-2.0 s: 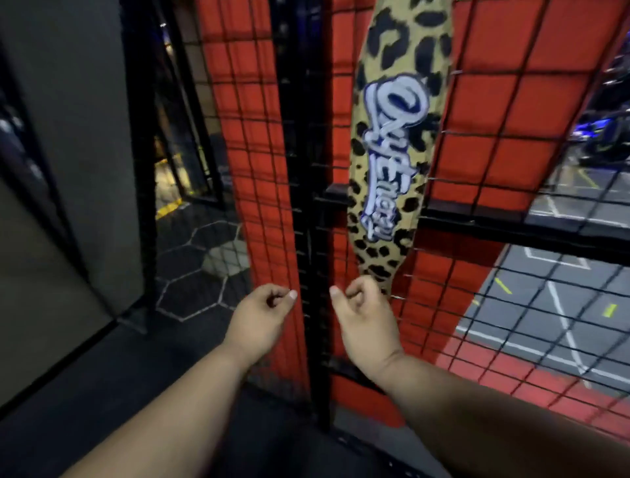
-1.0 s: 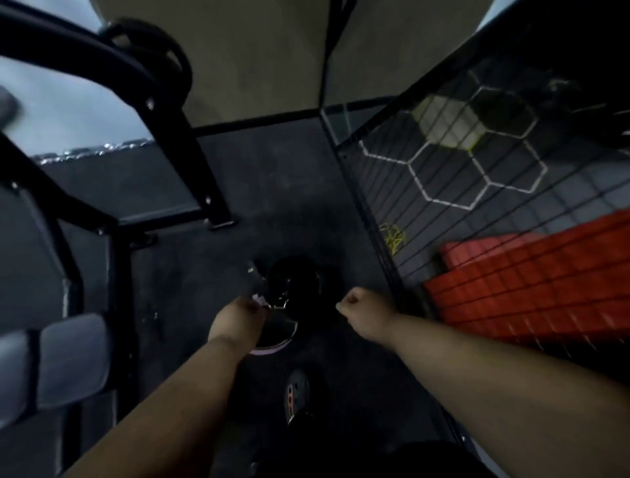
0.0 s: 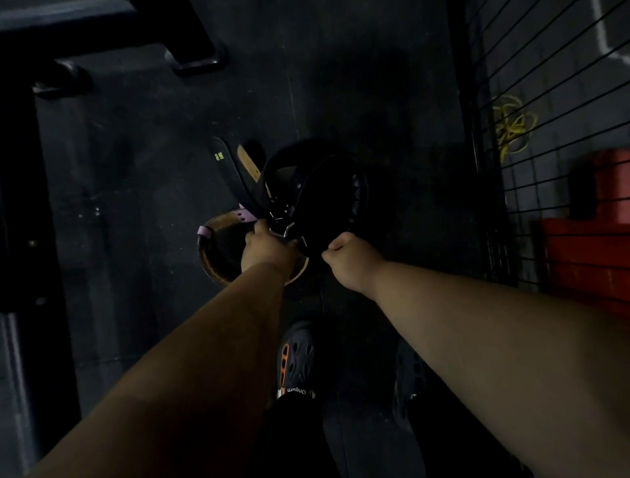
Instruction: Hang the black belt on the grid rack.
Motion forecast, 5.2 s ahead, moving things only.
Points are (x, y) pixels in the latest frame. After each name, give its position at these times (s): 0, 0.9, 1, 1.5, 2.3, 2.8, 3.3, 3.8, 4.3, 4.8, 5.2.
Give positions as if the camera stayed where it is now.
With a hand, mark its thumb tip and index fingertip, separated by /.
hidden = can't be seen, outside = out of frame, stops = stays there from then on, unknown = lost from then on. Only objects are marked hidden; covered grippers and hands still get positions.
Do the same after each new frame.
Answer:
black leather weightlifting belt: (313, 197) (302, 199) (297, 200) (308, 203) hidden hidden hidden hidden hidden hidden hidden
left hand: (296, 239)/(266, 224) (293, 221)/(251, 209) (291, 220)/(256, 212) (323, 213)/(311, 209) unknown
right hand: (325, 249)/(330, 248) (319, 220)/(326, 213) (319, 217)/(320, 217) (353, 211)/(326, 237) unknown

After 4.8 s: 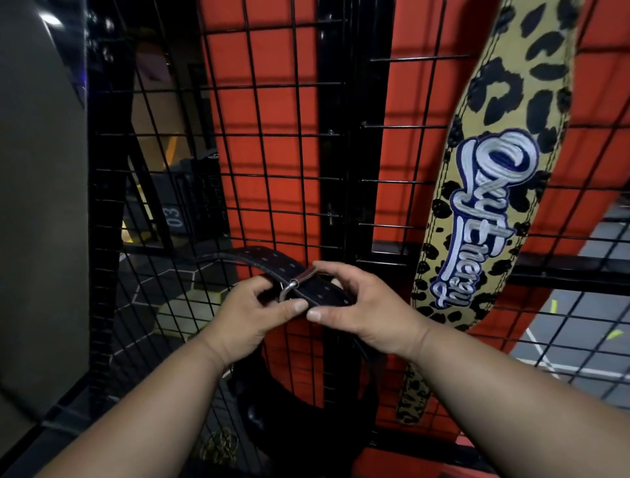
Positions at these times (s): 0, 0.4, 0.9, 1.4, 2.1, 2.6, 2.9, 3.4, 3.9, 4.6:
black leather weightlifting belt: (305, 379) (305, 370) (321, 393) (307, 387) (312, 375) (312, 368) (307, 380) (314, 387) (305, 385) (297, 406)
left hand: (306, 303)/(304, 284) (306, 289)/(301, 273) (320, 311)/(331, 307) (318, 278)/(322, 281) (320, 272)/(328, 286) (305, 255)/(309, 259) (284, 249)/(287, 261) (291, 255)/(287, 268) (288, 250)/(260, 247) (330, 227)/(282, 229)
right hand: (308, 313)/(311, 266) (323, 310)/(320, 279) (325, 310)/(320, 280) (327, 305)/(324, 278) (327, 302)/(328, 268) (330, 291)/(333, 267) (326, 316)/(335, 287) (327, 313)/(338, 293) (335, 319)/(344, 303) (320, 302)/(327, 280)

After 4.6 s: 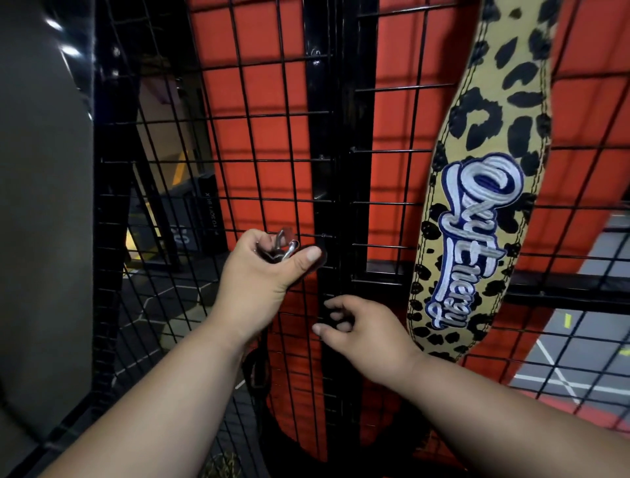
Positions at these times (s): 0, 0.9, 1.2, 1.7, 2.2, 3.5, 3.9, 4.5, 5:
black leather weightlifting belt: (285, 434) (326, 371) (327, 346) (341, 304) (353, 308) (332, 275) (332, 280) stops
left hand: (320, 250)/(274, 251) (352, 246)/(312, 206) (313, 251)/(316, 236) (338, 189)/(339, 170) (351, 214)/(358, 196) (334, 203)/(333, 191) (335, 205)/(333, 192) (338, 202)/(326, 190) (339, 200)/(316, 190)
right hand: (314, 324)/(322, 301) (315, 295)/(326, 306) (325, 265)/(312, 249) (358, 214)/(358, 168) (379, 129)/(373, 116) (331, 259)/(361, 237) (329, 308)/(365, 297) (328, 338)/(355, 299) (327, 342)/(355, 305)

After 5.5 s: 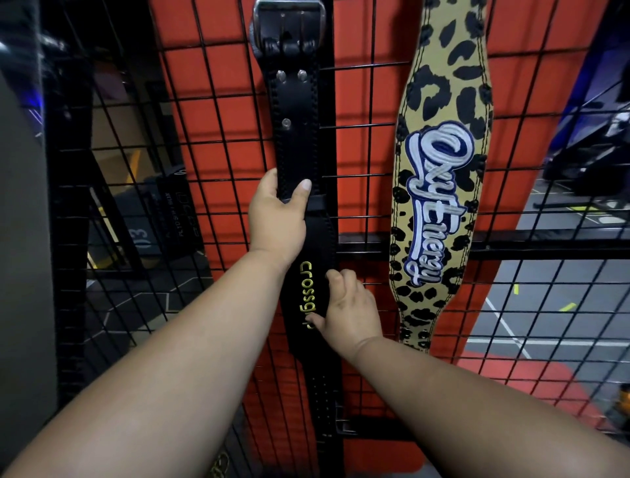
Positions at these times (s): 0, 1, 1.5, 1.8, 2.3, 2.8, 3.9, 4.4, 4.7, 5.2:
black leather weightlifting belt: (309, 256) (310, 249) (315, 247) (314, 241) (311, 248) (321, 227) (338, 147) (329, 134) (323, 127) (315, 114)
left hand: (308, 178)/(295, 169) (306, 178)/(304, 168) (314, 176)/(311, 160) (312, 179)/(310, 165) (298, 82)/(295, 100) (299, 69)/(303, 70) outside unknown
right hand: (308, 322)/(329, 275) (315, 253)/(341, 241) (321, 157)/(322, 142) (309, 109)/(307, 107) (297, 129)/(299, 128) (319, 56)/(317, 61) outside unknown

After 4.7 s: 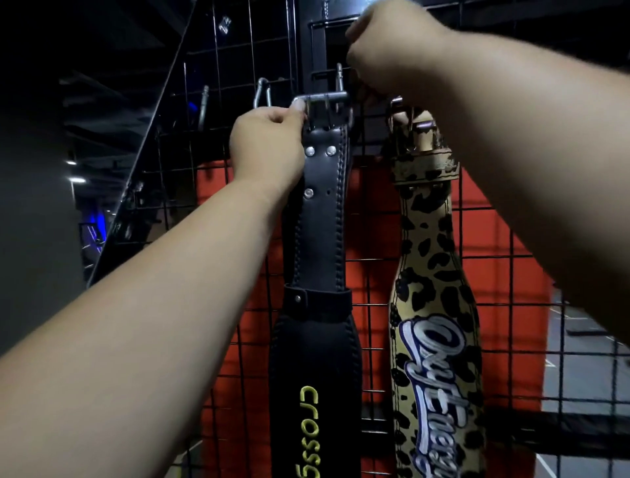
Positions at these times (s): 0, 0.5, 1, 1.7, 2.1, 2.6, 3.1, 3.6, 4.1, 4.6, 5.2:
black leather weightlifting belt: (324, 314) (317, 302) (307, 294) (319, 285) (319, 287) (321, 289) (312, 286) (302, 283) (300, 273) (320, 269) (348, 264)
silver carabiner: (340, 79) (336, 82) (335, 79) (333, 89) (332, 96) (333, 100) (329, 100) (328, 91) (331, 94) (330, 92) (329, 90)

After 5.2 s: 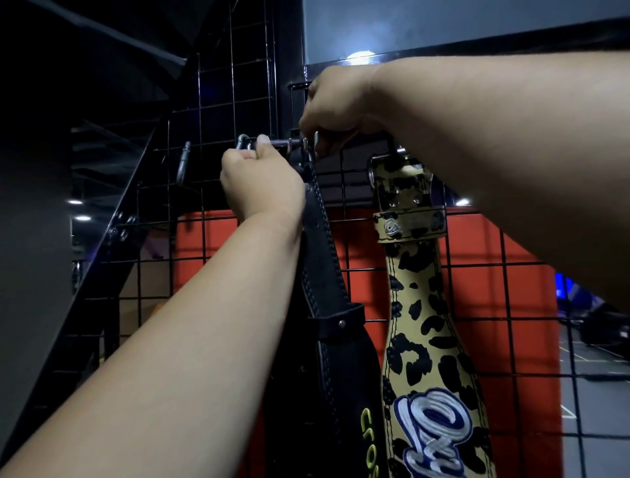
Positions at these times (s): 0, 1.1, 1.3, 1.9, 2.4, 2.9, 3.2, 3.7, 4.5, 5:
black leather weightlifting belt: (333, 325) (317, 338) (306, 340) (308, 336) (323, 338) (328, 341) (328, 344) (325, 344) (314, 339) (335, 341)
left hand: (257, 133)/(261, 155) (268, 155)/(269, 171) (280, 152)/(279, 172) (289, 143)/(294, 181) (308, 159)/(312, 174) (296, 164)/(303, 178) (307, 167)/(306, 189) (302, 167)/(308, 193) (293, 166)/(312, 175) (286, 171)/(298, 165)
right hand: (311, 134)/(308, 131) (315, 132)/(312, 129) (312, 128)/(310, 129) (315, 126)/(305, 128) (313, 125)/(306, 127) (326, 120)/(307, 127) (322, 125)/(310, 133) (312, 132)/(304, 127) (307, 117)/(302, 118) (308, 121)/(303, 122)

